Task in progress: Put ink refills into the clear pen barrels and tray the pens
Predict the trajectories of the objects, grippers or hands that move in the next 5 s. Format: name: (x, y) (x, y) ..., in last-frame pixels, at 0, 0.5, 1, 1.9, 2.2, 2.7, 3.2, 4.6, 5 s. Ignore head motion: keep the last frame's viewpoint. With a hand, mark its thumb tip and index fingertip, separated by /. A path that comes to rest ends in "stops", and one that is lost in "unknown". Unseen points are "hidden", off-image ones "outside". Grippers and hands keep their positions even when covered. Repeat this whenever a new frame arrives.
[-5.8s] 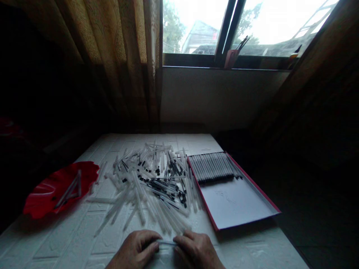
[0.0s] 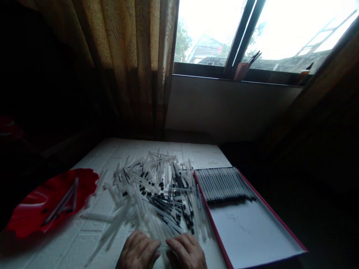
clear pen barrel: (163, 249) (148, 242) (153, 239) (159, 244) (156, 243) (144, 244) (149, 241) (162, 244) (162, 244)
black ink refill: hidden (189, 209) (192, 213) (193, 220) (170, 233) hidden hidden hidden hidden
small black pen tip: hidden hidden hidden hidden hidden hidden (192, 228) (177, 242) (177, 242)
left hand: (155, 249)/(160, 244) (147, 245)/(151, 238) (148, 245)/(152, 238) (151, 250)/(156, 243) (149, 254)/(154, 243) (143, 250)/(148, 239) (147, 252)/(153, 238) (150, 256)/(160, 241) (151, 255)/(161, 240)
right hand: (170, 247)/(165, 241) (193, 220)/(190, 211) (199, 230)/(192, 228) (176, 234)/(175, 231) (166, 239)/(164, 238) (184, 230)/(176, 228) (200, 236)/(191, 231) (177, 241)/(175, 241) (178, 243)/(176, 240)

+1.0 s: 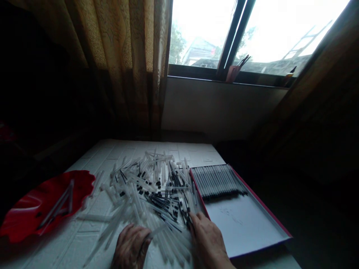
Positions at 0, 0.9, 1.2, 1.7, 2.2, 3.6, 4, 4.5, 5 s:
clear pen barrel: (151, 235) (157, 239) (155, 239) (143, 240) (147, 237) (160, 239) (160, 239) (160, 240) (160, 242)
black ink refill: (188, 209) (189, 214) (168, 227) hidden hidden hidden hidden hidden hidden
small black pen tip: hidden hidden hidden hidden (189, 223) (175, 236) stops
left hand: (147, 241)/(151, 234) (150, 245)/(154, 238) (148, 248)/(152, 239) (142, 245)/(147, 235) (146, 247)/(151, 234) (149, 251)/(158, 236) (149, 249)/(159, 235) (149, 250)/(160, 235) (150, 251)/(160, 238)
right hand: (196, 225)/(189, 224) (174, 227)/(172, 226) (164, 233)/(162, 233) (181, 225)/(173, 223) (196, 230)/(188, 226) (174, 235)/(173, 235) (176, 236)/(173, 235) (177, 239)/(171, 237) (179, 239)/(171, 239)

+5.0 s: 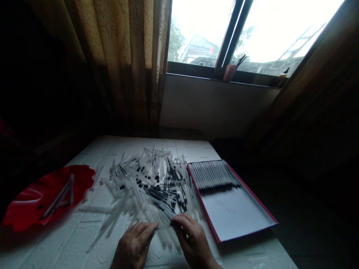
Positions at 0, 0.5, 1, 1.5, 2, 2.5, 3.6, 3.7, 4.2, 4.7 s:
clear pen barrel: (160, 228) (160, 228) (160, 229) (163, 232) (164, 235) (164, 234) (166, 238) stops
small black pen tip: (172, 223) (172, 225) (173, 225) (173, 228) (174, 230) (174, 232) (177, 237) stops
left hand: (150, 236)/(159, 225) (151, 237)/(158, 225) (152, 236)/(160, 226) (153, 239)/(161, 230) (152, 240)/(163, 233) (154, 240)/(163, 232) (152, 240)/(164, 234) (152, 240)/(164, 234) (152, 241)/(165, 235) (155, 242)/(165, 236)
right hand: (177, 225)/(170, 225) (176, 224)/(170, 226) (175, 225)/(174, 231) (176, 226)/(176, 242) (176, 228)/(179, 245) (177, 233)/(175, 236) (180, 239)/(177, 238) (180, 238)/(178, 242) (180, 241)/(177, 241) (180, 242)/(176, 242)

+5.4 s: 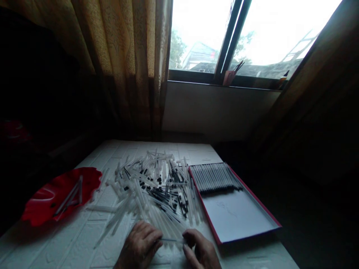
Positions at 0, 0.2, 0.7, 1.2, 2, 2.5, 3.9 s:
clear pen barrel: (170, 240) (170, 244) (177, 240) (186, 223) (189, 228) stops
left hand: (162, 241)/(163, 238) (164, 245)/(164, 242) (168, 235)/(167, 237) (172, 212)/(171, 193) (158, 202)/(156, 187) (157, 203)/(156, 189) (169, 189)/(169, 190)
right hand: (183, 245)/(181, 240) (178, 249)/(176, 243) (191, 245)/(185, 240) (197, 237)/(191, 228) (196, 239)/(189, 229) (196, 239)/(190, 229) (197, 236)/(191, 227)

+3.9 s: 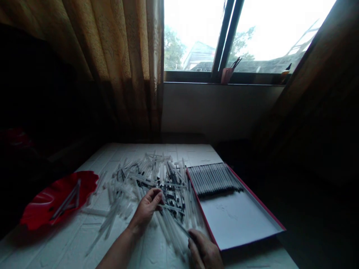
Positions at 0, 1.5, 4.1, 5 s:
clear pen barrel: (185, 230) (163, 259) hidden hidden
left hand: (163, 192)/(164, 193) (152, 261)/(158, 260) (148, 246)/(153, 240) (147, 244)/(152, 240)
right hand: (191, 242)/(186, 232) (174, 264)/(173, 262) (212, 216)/(208, 221) (182, 235)/(179, 233)

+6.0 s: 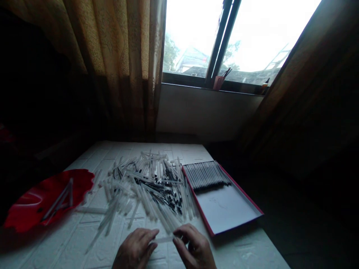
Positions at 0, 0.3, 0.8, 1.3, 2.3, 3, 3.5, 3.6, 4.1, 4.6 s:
clear pen barrel: (164, 240) (171, 237) (183, 235) (183, 236) (163, 234) (163, 234) (131, 218) (134, 216) (149, 227) (148, 227)
black ink refill: hidden hidden (166, 193) (163, 195) (150, 207) (163, 219) hidden hidden hidden hidden
small black pen tip: hidden hidden hidden hidden hidden hidden hidden hidden (175, 205) (170, 210)
left hand: (154, 246)/(158, 233) (164, 244)/(166, 241) (163, 199)/(168, 197) (157, 199)/(161, 200) (158, 211)/(155, 212) (161, 235)/(163, 217) (134, 224)/(139, 221) (135, 223)/(138, 217) (148, 233)/(152, 223) (147, 232)/(152, 224)
right hand: (175, 236)/(173, 237) (178, 239)/(173, 235) (187, 231)/(180, 234) (187, 232)/(179, 234) (162, 233)/(160, 239) (163, 241)/(158, 237) (170, 234)/(164, 230) (179, 221)/(172, 220) (178, 207)/(174, 209) (170, 210)/(167, 207)

